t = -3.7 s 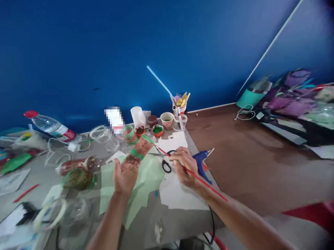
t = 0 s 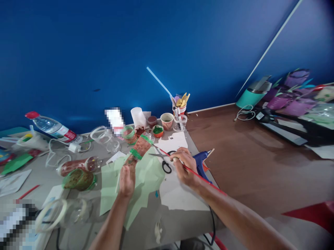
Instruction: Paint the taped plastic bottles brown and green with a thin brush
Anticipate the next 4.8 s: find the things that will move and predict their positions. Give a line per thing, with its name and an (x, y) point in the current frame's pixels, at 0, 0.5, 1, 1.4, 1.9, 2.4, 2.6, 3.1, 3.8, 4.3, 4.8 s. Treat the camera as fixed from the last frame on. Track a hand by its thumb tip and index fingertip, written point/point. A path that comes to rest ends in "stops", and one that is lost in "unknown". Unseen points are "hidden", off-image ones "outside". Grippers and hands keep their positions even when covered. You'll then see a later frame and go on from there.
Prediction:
thin red paintbrush: (188, 169) (188, 168) (190, 168) (191, 168) (186, 174) (187, 172) (185, 171) (186, 169) (186, 168) (188, 163) (191, 161)
brown painted cut bottle with green bands: hidden (141, 147) (143, 147) (144, 148) (144, 147) (143, 147) (143, 147) (142, 147) (144, 148) (146, 148) (148, 149)
right hand: (176, 158)/(170, 161) (176, 158)/(171, 161) (177, 158)/(171, 160) (179, 158)/(173, 159) (174, 169)/(166, 168) (175, 166)/(167, 169) (174, 165)/(165, 168) (175, 161)/(168, 168) (175, 160)/(167, 166) (180, 155)/(172, 163) (182, 152)/(175, 163)

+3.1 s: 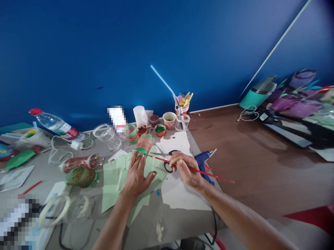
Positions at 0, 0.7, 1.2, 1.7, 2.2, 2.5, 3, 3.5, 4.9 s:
thin red paintbrush: (189, 168) (189, 167) (191, 163) (195, 160) (193, 159) (195, 156) (195, 154) (196, 153) (196, 148)
brown painted cut bottle with green bands: (144, 145) (146, 146) (148, 147) (151, 147) (151, 148) (150, 148) (148, 147) (148, 147) (144, 146)
left hand: (155, 171)/(147, 155) (158, 173)/(151, 156) (159, 175)/(154, 159) (160, 176)/(155, 161) (160, 176)/(155, 161) (159, 176)/(155, 160) (158, 174)/(154, 160) (158, 173)/(153, 159) (143, 168)/(139, 153)
right hand: (179, 160)/(171, 167) (179, 160)/(170, 165) (183, 154)/(175, 162) (185, 152)/(178, 162) (184, 150)/(178, 160) (186, 147)/(180, 155) (187, 145)/(181, 155) (188, 144)/(181, 154) (192, 140)/(186, 144)

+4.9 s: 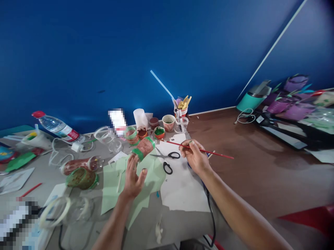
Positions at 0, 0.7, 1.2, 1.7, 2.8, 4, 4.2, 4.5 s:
brown painted cut bottle with green bands: (144, 148) (146, 149) (130, 139) (125, 144) (126, 125) (125, 124) stops
left hand: (143, 169)/(139, 155) (134, 158)/(140, 151) (117, 136)/(121, 144) (119, 131)/(114, 144) (128, 112)/(119, 125) (126, 113)/(123, 117) (123, 110)/(121, 112) (96, 101)/(95, 96)

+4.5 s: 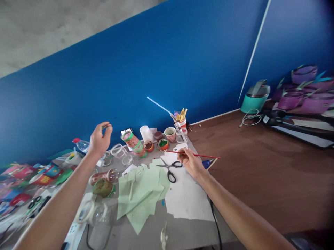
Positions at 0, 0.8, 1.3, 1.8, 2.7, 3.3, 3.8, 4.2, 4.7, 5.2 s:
thin red paintbrush: (190, 154) (191, 155) (190, 155) (189, 155) (186, 155) (179, 161) stops
clear cut bottle with taped bands: (122, 155) (122, 155) (123, 156) (125, 171) (152, 178) (152, 184) (149, 189) (148, 188) (144, 188) (140, 185)
left hand: (111, 127)/(110, 123) (124, 147)/(122, 147) (117, 149)/(118, 154) (112, 164)/(113, 167) (142, 165)/(145, 168) (145, 168)/(149, 172) (146, 168)/(150, 171) (144, 168)/(149, 171) (141, 167)/(144, 171) (138, 167)/(141, 171)
right hand: (185, 147)/(181, 152) (185, 148)/(181, 152) (185, 148)/(182, 153) (185, 147)/(181, 153) (182, 150)/(180, 154) (176, 162)/(175, 163) (174, 164)/(174, 165) (174, 166)/(173, 167) (176, 164)/(174, 164) (175, 163)/(174, 163)

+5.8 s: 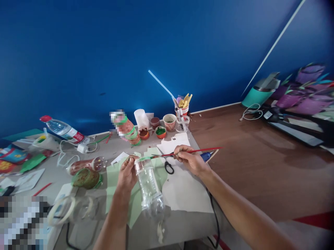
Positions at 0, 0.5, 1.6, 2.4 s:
thin red paintbrush: (182, 153) (182, 153) (183, 166) (179, 164)
clear cut bottle with taped bands: (150, 185) (153, 183) (150, 166) (154, 156)
right hand: (178, 155)/(177, 155) (178, 154)/(177, 155) (172, 168)/(163, 154) (171, 166)/(167, 150)

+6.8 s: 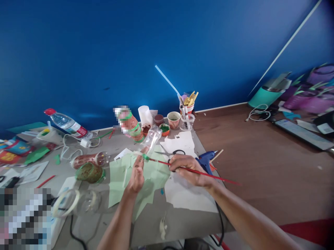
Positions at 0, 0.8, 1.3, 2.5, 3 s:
thin red paintbrush: (191, 170) (191, 170) (197, 166) (198, 166) (203, 154)
clear cut bottle with taped bands: (150, 142) (150, 143) (151, 143) (154, 147) (156, 148)
left hand: (139, 168)/(151, 151) (156, 175)/(154, 150) (160, 177)/(156, 150) (168, 177)/(161, 155) (166, 180)/(163, 153)
right hand: (176, 169)/(169, 173) (177, 169)/(171, 173) (181, 166)/(177, 171) (180, 167)/(178, 173) (193, 148)/(184, 148)

